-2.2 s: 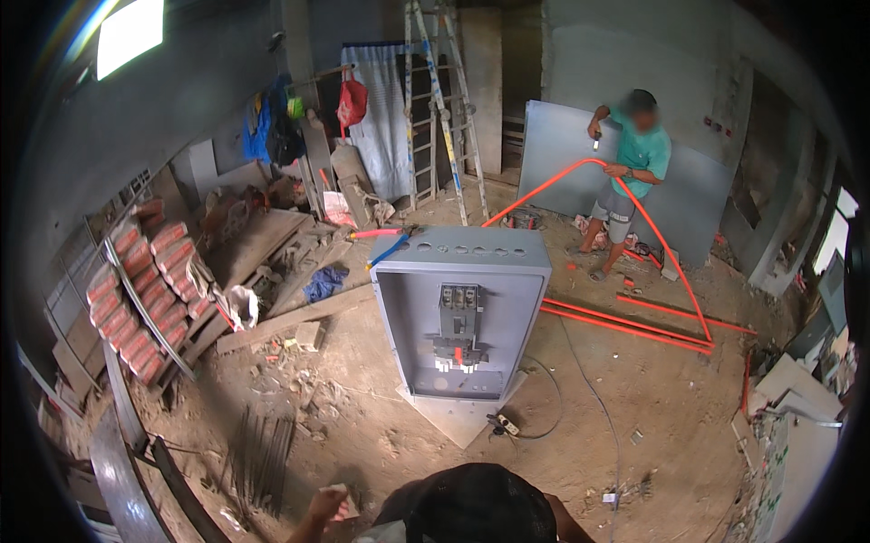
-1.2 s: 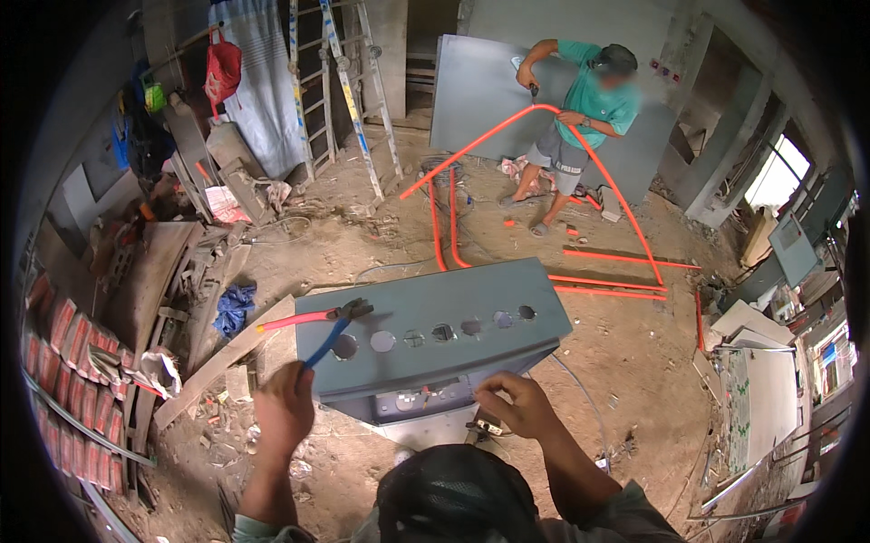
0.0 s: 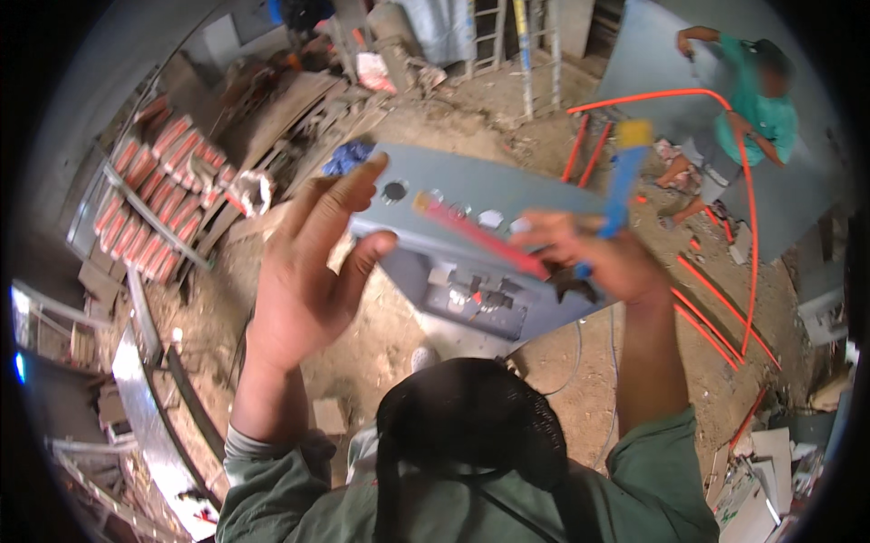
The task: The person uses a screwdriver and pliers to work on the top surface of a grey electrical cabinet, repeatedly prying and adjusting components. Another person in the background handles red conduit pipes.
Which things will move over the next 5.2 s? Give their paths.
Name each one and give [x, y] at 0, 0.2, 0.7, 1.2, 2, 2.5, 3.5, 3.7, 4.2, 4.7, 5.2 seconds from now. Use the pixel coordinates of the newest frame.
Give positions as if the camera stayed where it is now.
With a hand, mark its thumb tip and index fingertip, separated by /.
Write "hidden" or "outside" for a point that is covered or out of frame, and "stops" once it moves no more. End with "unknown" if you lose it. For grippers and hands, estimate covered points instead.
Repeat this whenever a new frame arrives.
red and blue handled pliers: [571, 251] [662, 236] [363, 355] [208, 439] [392, 362] hidden hidden [329, 478] [509, 490] [521, 513] [522, 469]
yellow and black handled screwdriver: hidden hidden hidden hidden hidden hidden outside outside [212, 488] [280, 419] [392, 129]
left hand: [396, 236]/[375, 158] [336, 309]/[329, 278] [216, 349]/[258, 313] [167, 463]/[182, 455] [380, 539]/[391, 539] outside outside outside [224, 510]/[216, 491] [271, 435]/[277, 403] [415, 112]/[414, 112]
right hand: [557, 229]/[528, 213] [721, 221]/[643, 172] [316, 360]/[308, 334] [188, 449]/[208, 459] [328, 440]/[341, 437] [306, 455]/[319, 449] [299, 494]/[304, 483] [317, 503]/[318, 481] [493, 499]/[500, 499] [506, 517]/[507, 518] [517, 449]/[516, 455]

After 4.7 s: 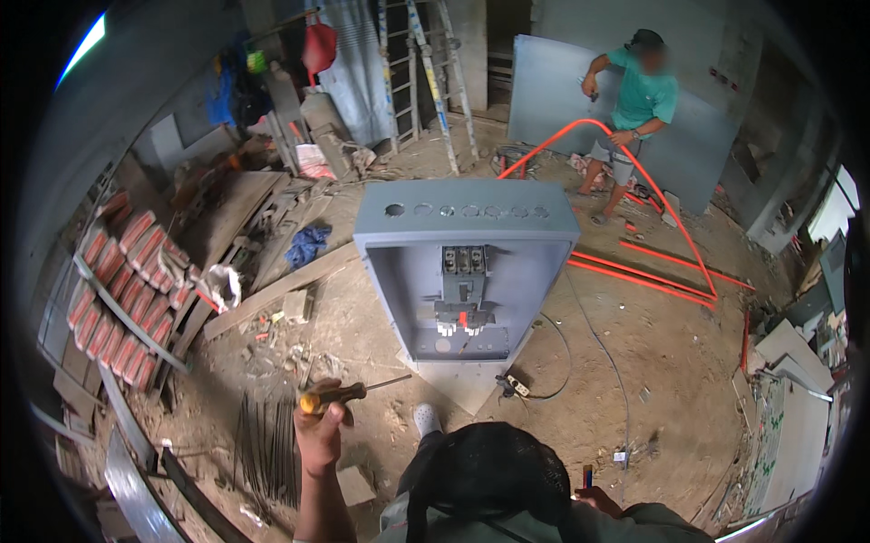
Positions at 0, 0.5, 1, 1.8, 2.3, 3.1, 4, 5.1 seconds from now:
red and blue handled pliers: [587, 481] [567, 430] [577, 443] [605, 223] [520, 90] [620, 241] [544, 205] [530, 85]
yellow and black handled screwdriver: [345, 394] [408, 141] [438, 149] [454, 152] [488, 170] [469, 165] [460, 158] [469, 169]
left hand: [341, 408]/[337, 385] [422, 128]/[419, 131] [456, 139]/[443, 143] [469, 156]/[464, 155] [500, 180]/[493, 176] [482, 178]/[474, 173] [476, 171]/[468, 169] [486, 178]/[474, 177]
right hand: [575, 490]/[576, 492] [555, 415]/[556, 422] [561, 455]/[560, 463] [603, 209]/[604, 213] [517, 85]/[513, 88] [654, 219]/[634, 220] [592, 213]/[555, 194] [532, 122]/[547, 92]

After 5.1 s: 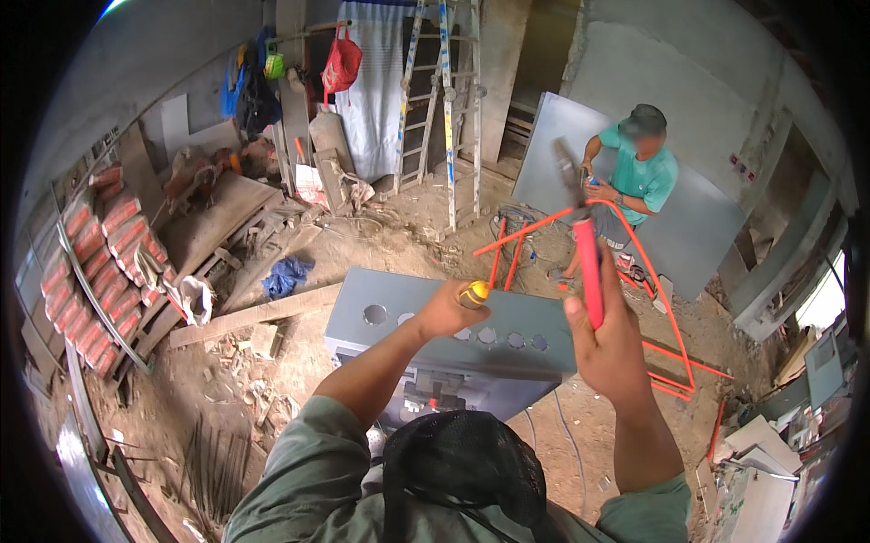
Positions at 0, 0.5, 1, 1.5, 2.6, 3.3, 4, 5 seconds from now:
red and blue handled pliers: [583, 238] [566, 266] [538, 236] [514, 229] [527, 300] [598, 393] [525, 322] [525, 322]
yellow and black handled screwdriver: [472, 297] [430, 274] [412, 271] [418, 272] [478, 300] [493, 362] [491, 360] [485, 336]
left hand: [489, 313]/[475, 309] [457, 285]/[445, 285] [440, 279]/[425, 279] [445, 281]/[430, 281] [491, 313]/[486, 305] [503, 374]/[513, 364] [505, 372]/[520, 344] [361, 285]/[338, 284]
right hand: [571, 301]/[600, 249] [557, 334]/[580, 291] [527, 309]/[549, 264] [504, 295]/[525, 253] [544, 356]/[555, 294] [583, 433]/[599, 405] [513, 380]/[521, 363] [495, 347]/[498, 333]

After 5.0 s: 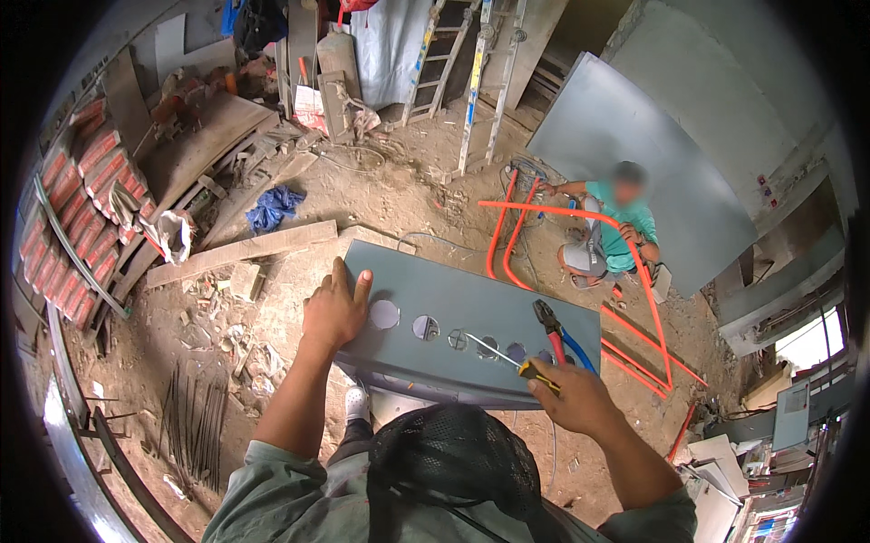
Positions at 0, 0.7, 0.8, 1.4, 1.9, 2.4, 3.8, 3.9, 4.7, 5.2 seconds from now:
red and blue handled pliers: [560, 338] [560, 338] [560, 338] [560, 338] [560, 338] [560, 338] [552, 332] [553, 331] [510, 374] [519, 354]
yellow and black handled screwdriver: [522, 367] [520, 332] [526, 350] [511, 381] [512, 372] [501, 385] [339, 324] [336, 327] [318, 275] [342, 260]
left hand: [367, 273]/[335, 262] [371, 275]/[334, 262] [371, 275]/[334, 263] [372, 276]/[331, 261] [373, 276]/[334, 261] [372, 279]/[335, 266] [331, 351]/[330, 330] [327, 355]/[328, 335] [327, 300]/[316, 298] [342, 280]/[331, 282]
right hand: [534, 386]/[536, 362] [532, 342]/[539, 332] [535, 365]/[542, 355] [510, 405]/[519, 404] [513, 402]/[527, 382] [498, 418]/[505, 410] [556, 379]/[575, 349] [558, 378]/[575, 350] [542, 408]/[522, 387] [549, 377]/[528, 363]

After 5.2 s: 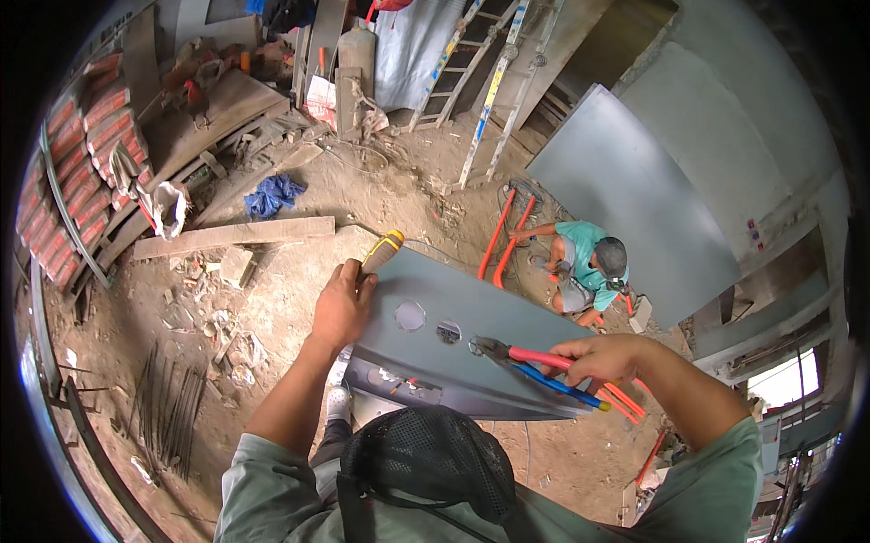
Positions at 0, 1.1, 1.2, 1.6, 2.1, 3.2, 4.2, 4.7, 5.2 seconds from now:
red and blue handled pliers: [533, 365] [505, 382] [513, 377] [527, 379] [512, 364] [506, 385] [524, 387] [526, 366] [518, 354]
right hand: [567, 385]/[545, 374] [508, 407]/[512, 400] [517, 406]/[518, 398] [542, 406]/[539, 397] [545, 376]/[544, 376] [521, 406]/[513, 374] [528, 413]/[523, 400] [540, 393]/[541, 391] [537, 381]/[550, 387]

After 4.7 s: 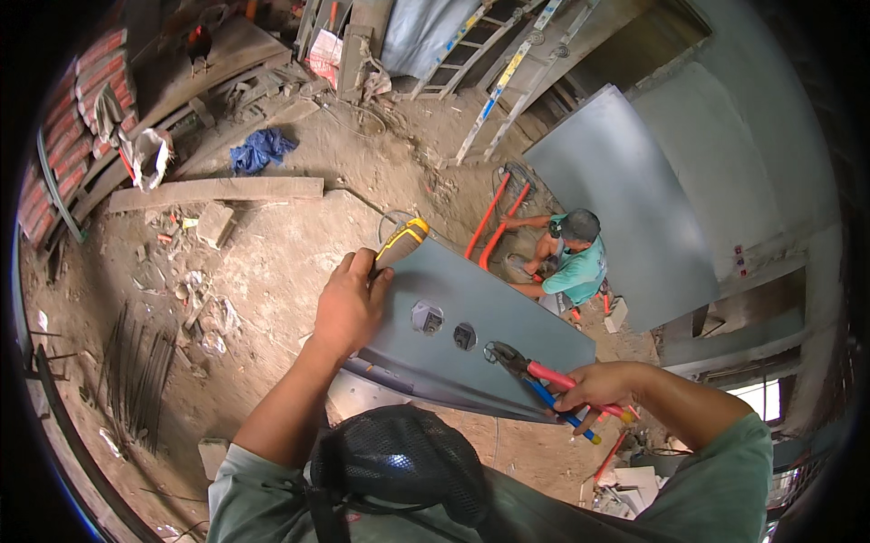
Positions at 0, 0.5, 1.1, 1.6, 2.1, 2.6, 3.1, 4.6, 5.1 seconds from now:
red and blue handled pliers: [544, 381] [545, 375] [577, 418] [553, 404] [552, 395] [574, 389] [608, 389] [564, 388] [566, 395]
yellow and black handled screwdriver: [394, 248] [401, 251] [563, 384] [554, 369] [544, 361] [535, 336] [417, 240] [424, 256] [424, 255]
left hand: [387, 272]/[372, 269] [387, 273]/[375, 268] [545, 394]/[551, 364] [538, 383]/[546, 368] [533, 381]/[537, 362] [523, 359]/[521, 343] [412, 252]/[406, 233] [415, 266]/[409, 250] [415, 267]/[409, 251]
right hand: [554, 409]/[548, 404] [555, 399]/[565, 405] [543, 404]/[547, 408] [573, 479]/[591, 399] [548, 443]/[569, 417] [603, 437]/[613, 398] [627, 385]/[617, 383] [580, 411]/[592, 371] [565, 408]/[569, 384]

